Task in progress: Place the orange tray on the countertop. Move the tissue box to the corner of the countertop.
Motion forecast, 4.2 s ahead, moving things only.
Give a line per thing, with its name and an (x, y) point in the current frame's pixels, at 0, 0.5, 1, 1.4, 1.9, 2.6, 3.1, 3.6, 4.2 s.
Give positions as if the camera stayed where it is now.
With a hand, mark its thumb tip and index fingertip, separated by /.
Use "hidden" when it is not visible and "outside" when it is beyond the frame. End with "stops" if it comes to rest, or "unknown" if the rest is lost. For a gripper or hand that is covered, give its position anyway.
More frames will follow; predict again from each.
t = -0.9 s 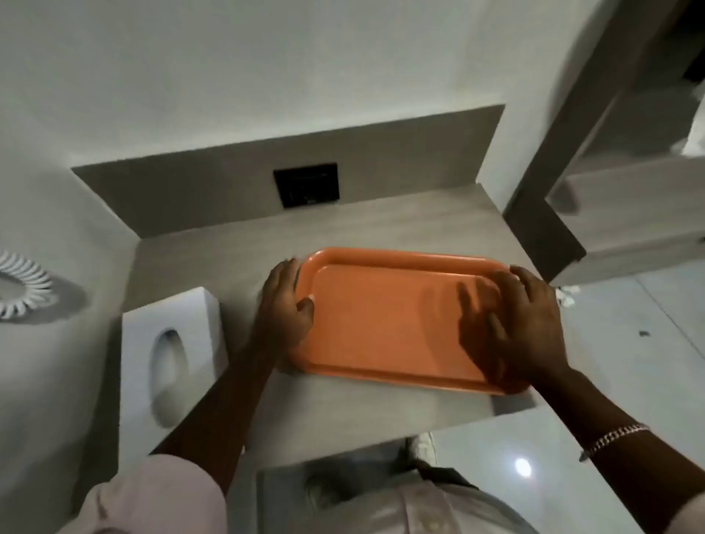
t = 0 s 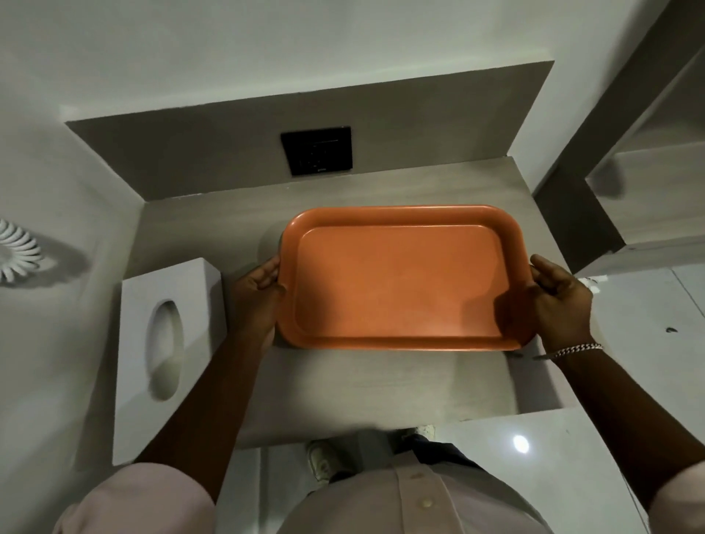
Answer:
orange plastic tray: (405, 279) (388, 252) (382, 253) (385, 252) (382, 234) (378, 214) (365, 221) stops
white tissue box: (166, 352) (166, 352) (166, 352) (166, 352) (166, 352) (166, 352) (166, 352) (170, 352) (153, 334)
left hand: (284, 286)/(276, 261) (275, 272)/(266, 252) (299, 265)/(277, 235) (361, 344)/(344, 296) (363, 322)/(341, 278) (346, 299)/(320, 258) (238, 337)/(175, 310) (222, 344)/(124, 354) (202, 336)/(108, 333)
right hand: (527, 287)/(533, 261) (497, 246)/(499, 223) (466, 245)/(485, 221) (398, 340)/(415, 290) (396, 321)/(414, 271) (388, 299)/(403, 251) (304, 369)/(290, 305) (267, 403)/(234, 341) (263, 403)/(243, 347)

